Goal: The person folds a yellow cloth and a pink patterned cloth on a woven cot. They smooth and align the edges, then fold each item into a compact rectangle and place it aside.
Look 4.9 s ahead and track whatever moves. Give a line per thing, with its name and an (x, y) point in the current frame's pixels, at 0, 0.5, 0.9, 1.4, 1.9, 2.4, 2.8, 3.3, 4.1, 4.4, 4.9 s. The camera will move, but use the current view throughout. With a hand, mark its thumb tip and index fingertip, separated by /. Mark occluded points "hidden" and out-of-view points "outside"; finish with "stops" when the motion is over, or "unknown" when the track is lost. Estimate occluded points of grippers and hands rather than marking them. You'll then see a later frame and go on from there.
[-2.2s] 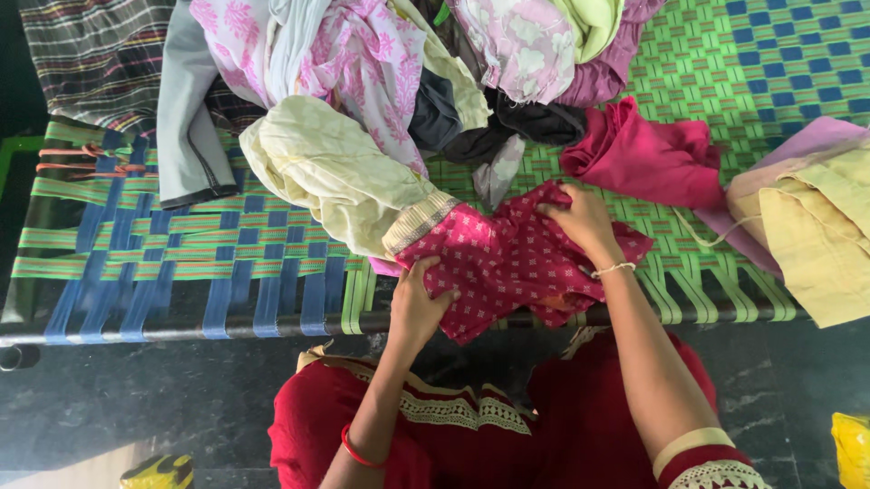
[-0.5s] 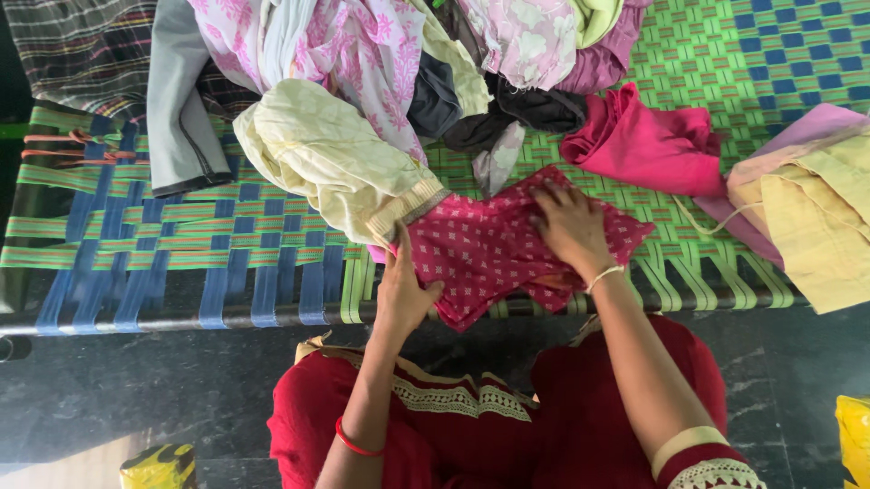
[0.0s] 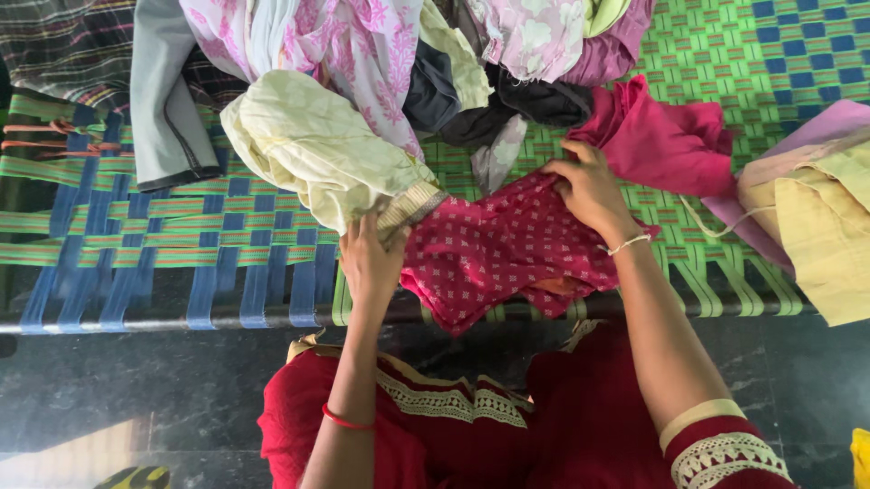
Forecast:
pink patterned blouse with gold trim: (500, 250) (508, 247) (502, 248) (509, 242) (496, 259) (482, 263) (484, 259) (480, 258) (480, 263) (484, 263) (484, 256)
left hand: (406, 231)/(374, 211) (385, 228)/(361, 213) (405, 238)/(359, 201) (382, 236)/(340, 210) (410, 284)/(347, 253) (442, 322)/(434, 289) (451, 326)/(437, 283) (448, 333)/(387, 279) (450, 334)/(392, 283) (448, 320)/(418, 288) (441, 321)/(393, 265)
right hand: (557, 186)/(546, 169) (584, 168)/(594, 161) (552, 197)/(570, 152) (458, 336)/(455, 293) (469, 329)/(461, 321) (462, 341)/(451, 325) (468, 297)/(469, 266) (538, 239)/(574, 210) (454, 275)/(449, 241) (476, 268)/(476, 241) (478, 250)/(485, 208)

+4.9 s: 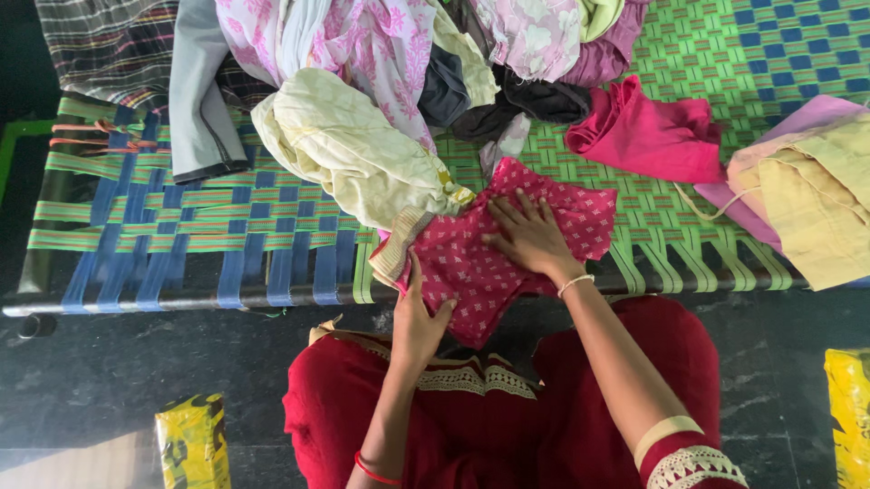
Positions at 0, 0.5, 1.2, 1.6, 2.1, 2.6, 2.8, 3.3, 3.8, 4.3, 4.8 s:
pink patterned blouse with gold trim: (492, 244) (484, 250) (485, 250) (478, 251) (491, 194) (481, 229) (482, 228) (495, 232) (511, 226) (527, 227) (525, 227)
left hand: (452, 305)/(406, 252) (448, 305)/(380, 260) (452, 299)/(379, 266) (446, 302)/(378, 271) (496, 224)/(402, 157) (474, 301)/(398, 273) (472, 301)/(397, 278) (417, 284)/(367, 262) (431, 274)/(418, 236) (482, 249)/(468, 215) (482, 261)/(464, 213)
right hand: (486, 240)/(491, 202) (550, 203)/(576, 168) (462, 353)/(465, 272) (538, 279)/(530, 264) (568, 190)/(575, 146) (543, 254)/(539, 203) (516, 312)/(486, 272) (520, 320)/(504, 299) (519, 308)/(507, 282) (548, 296)/(540, 288) (523, 320)/(523, 311)

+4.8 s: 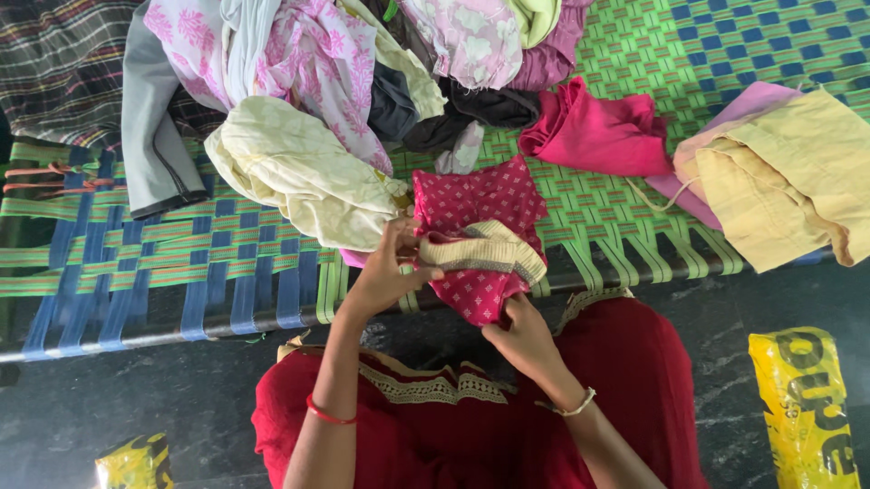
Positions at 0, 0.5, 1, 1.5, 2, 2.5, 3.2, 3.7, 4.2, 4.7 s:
left hand: (438, 271)/(419, 224) (454, 288)/(468, 251) (464, 274)/(445, 254) (450, 245)/(438, 232) (447, 246)/(437, 234) (448, 237)/(427, 235) (466, 269)/(469, 257) (475, 273)/(476, 233) (476, 274)/(480, 259) (466, 278)/(474, 263)
right hand: (485, 326)/(486, 317) (479, 323)/(486, 309) (518, 277)/(544, 288) (505, 259)/(505, 246) (539, 239)/(552, 232) (469, 337)/(489, 320) (479, 326)/(508, 311) (488, 330)/(475, 277) (506, 293)/(507, 296) (485, 333)/(475, 287)

